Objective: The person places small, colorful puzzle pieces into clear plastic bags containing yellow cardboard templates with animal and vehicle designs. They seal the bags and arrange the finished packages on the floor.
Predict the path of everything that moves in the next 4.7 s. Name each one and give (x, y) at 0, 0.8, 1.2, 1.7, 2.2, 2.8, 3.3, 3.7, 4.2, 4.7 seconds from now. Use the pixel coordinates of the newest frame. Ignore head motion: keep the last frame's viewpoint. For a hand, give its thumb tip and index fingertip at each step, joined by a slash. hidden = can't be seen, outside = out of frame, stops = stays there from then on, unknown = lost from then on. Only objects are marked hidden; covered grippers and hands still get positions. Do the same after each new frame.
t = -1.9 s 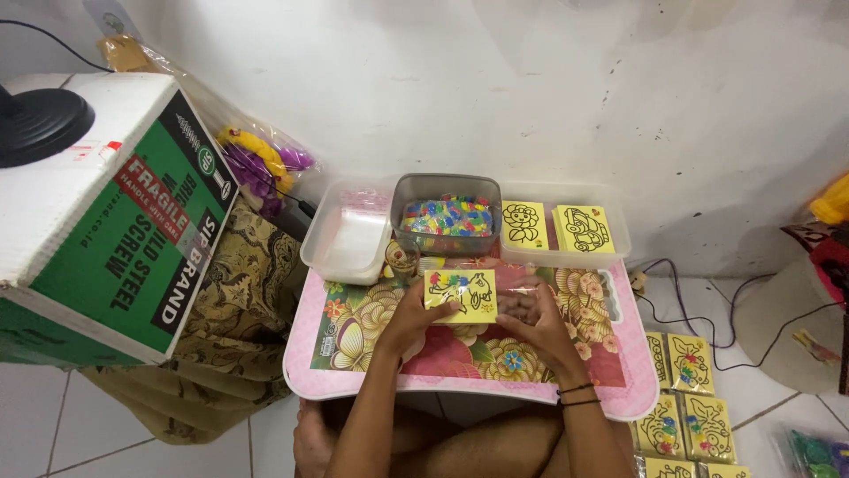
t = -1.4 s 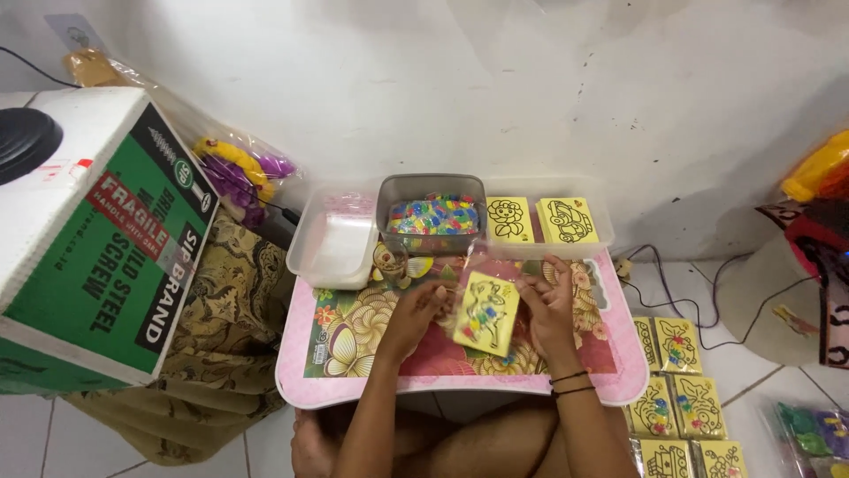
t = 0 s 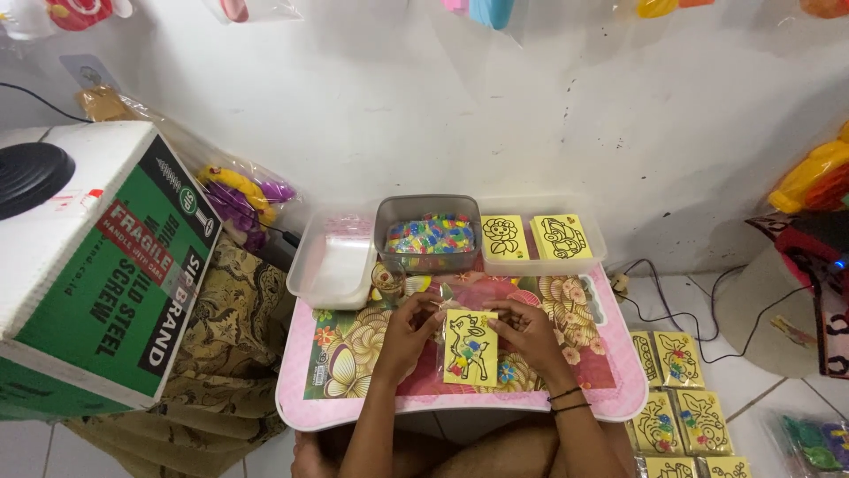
bagged yellow animal card with colorful pieces: (470, 347) (470, 345) (471, 348) (477, 343) (476, 342) (473, 337) (474, 341) (519, 352) (590, 366) (595, 364)
right hand: (491, 323)/(488, 304) (490, 322)/(490, 307) (490, 323)/(495, 317) (501, 314)/(502, 310) (499, 313)/(498, 304) (493, 319)/(492, 311) (488, 333)/(488, 319) (527, 347)/(525, 336) (591, 363)/(590, 350) (586, 369)/(593, 346)

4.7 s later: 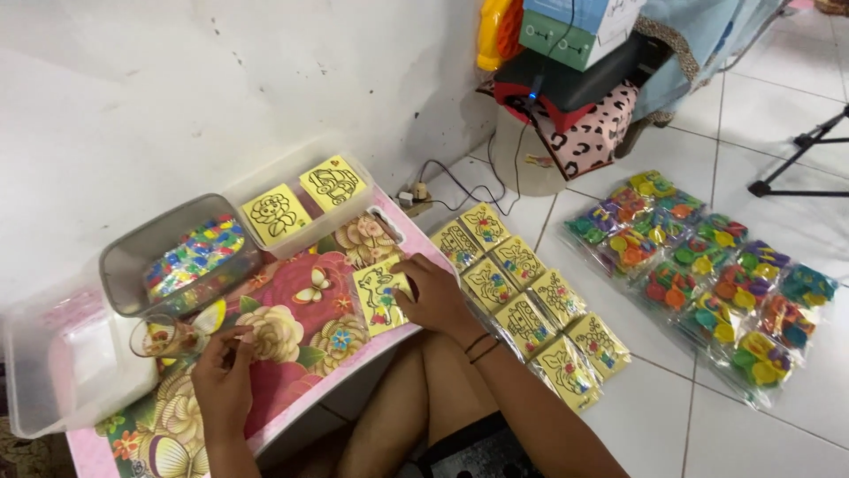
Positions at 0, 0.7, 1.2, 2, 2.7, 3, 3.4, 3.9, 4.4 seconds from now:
bagged yellow animal card with colorful pieces: (385, 295) (540, 284) (600, 337) (591, 336) (594, 335) stops
right hand: (398, 296)/(393, 273) (546, 282)/(541, 265) (611, 337)/(600, 324) (571, 348)/(573, 318) (584, 335)/(591, 317) (614, 337)/(638, 343) (576, 316)/(628, 318) (573, 322)/(620, 318) (553, 302)/(557, 269)

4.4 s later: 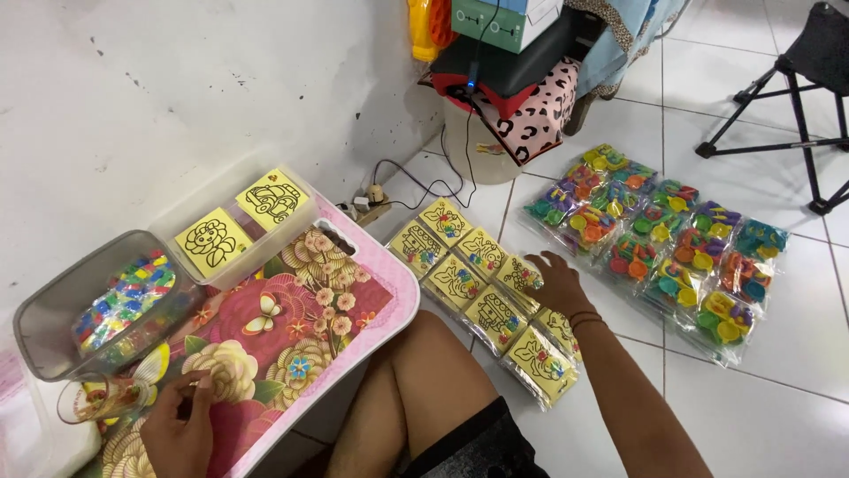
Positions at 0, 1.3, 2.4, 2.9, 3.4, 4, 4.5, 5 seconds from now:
right hand: (526, 291)/(526, 257) (513, 304)/(502, 268) (480, 333)/(475, 287) (487, 326)/(481, 292) (448, 302)/(438, 268) (441, 304)/(432, 262) (465, 264)/(461, 241) (400, 255)/(395, 236)

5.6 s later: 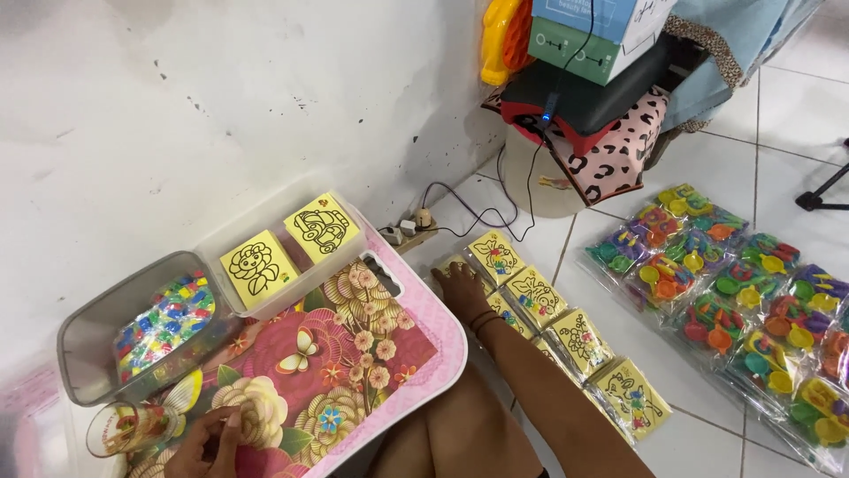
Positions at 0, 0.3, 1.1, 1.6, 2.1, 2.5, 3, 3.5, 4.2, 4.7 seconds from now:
right hand: (439, 290)/(435, 270) (468, 271)/(469, 243) (490, 263)/(486, 237) (489, 272)/(488, 237) (524, 301)/(527, 253) (478, 348)/(479, 313) (473, 342)/(477, 317) (506, 322)/(503, 296) (554, 351)/(570, 322) (550, 346)/(554, 316)

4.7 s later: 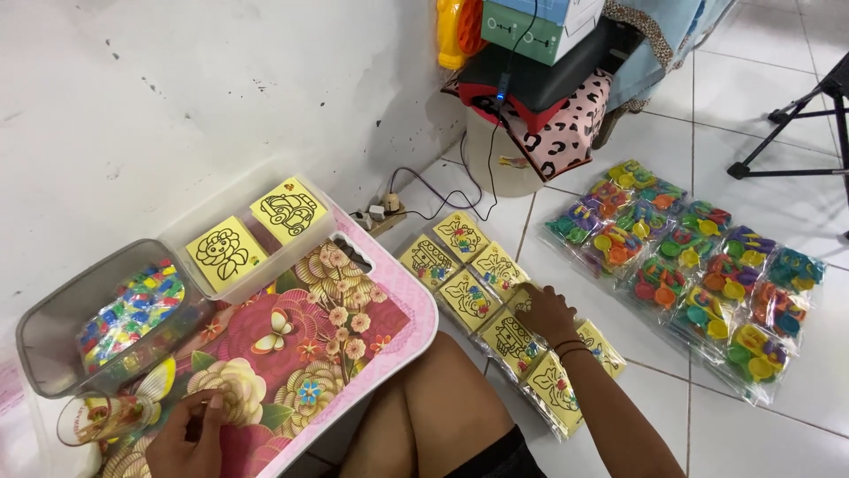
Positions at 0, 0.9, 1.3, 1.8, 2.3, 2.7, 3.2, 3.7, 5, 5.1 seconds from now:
left hand: (217, 406)/(215, 402) (219, 406)/(216, 400) (217, 405)/(218, 400) (218, 406)/(218, 399) (218, 402)/(217, 394) (219, 397)/(218, 393) (219, 399)/(219, 393) (192, 418)/(199, 407) (62, 419)/(61, 429) (84, 418)/(65, 439)
right hand: (520, 314)/(522, 287) (519, 312)/(522, 282) (522, 304)/(521, 284) (496, 359)/(487, 332) (544, 382)/(541, 362) (531, 403)/(529, 386) (528, 378)/(528, 356) (329, 319)/(314, 299) (233, 340)/(253, 340) (234, 341)/(249, 343)

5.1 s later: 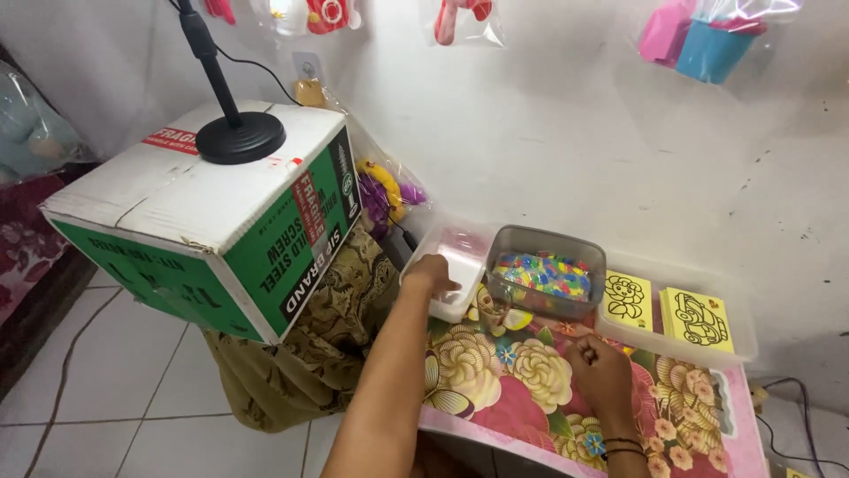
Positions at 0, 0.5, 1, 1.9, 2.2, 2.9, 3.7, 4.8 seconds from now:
empty clear plastic bag: hidden (455, 269) (530, 210) (571, 366) (571, 369) (581, 357) stops
left hand: (456, 290)/(439, 289) (451, 284)/(449, 282) (515, 226)/(511, 222) (569, 375)/(559, 352) (566, 365)/(570, 356) (563, 360)/(559, 367) (574, 359)/(568, 354) (562, 345)/(565, 349)
right hand: (570, 349)/(574, 360) (571, 346)/(577, 360) (604, 338)/(604, 360) (603, 347)/(599, 348) (607, 343)/(607, 344) (621, 342)/(616, 347) (620, 354)/(602, 365) (649, 355)/(619, 353)

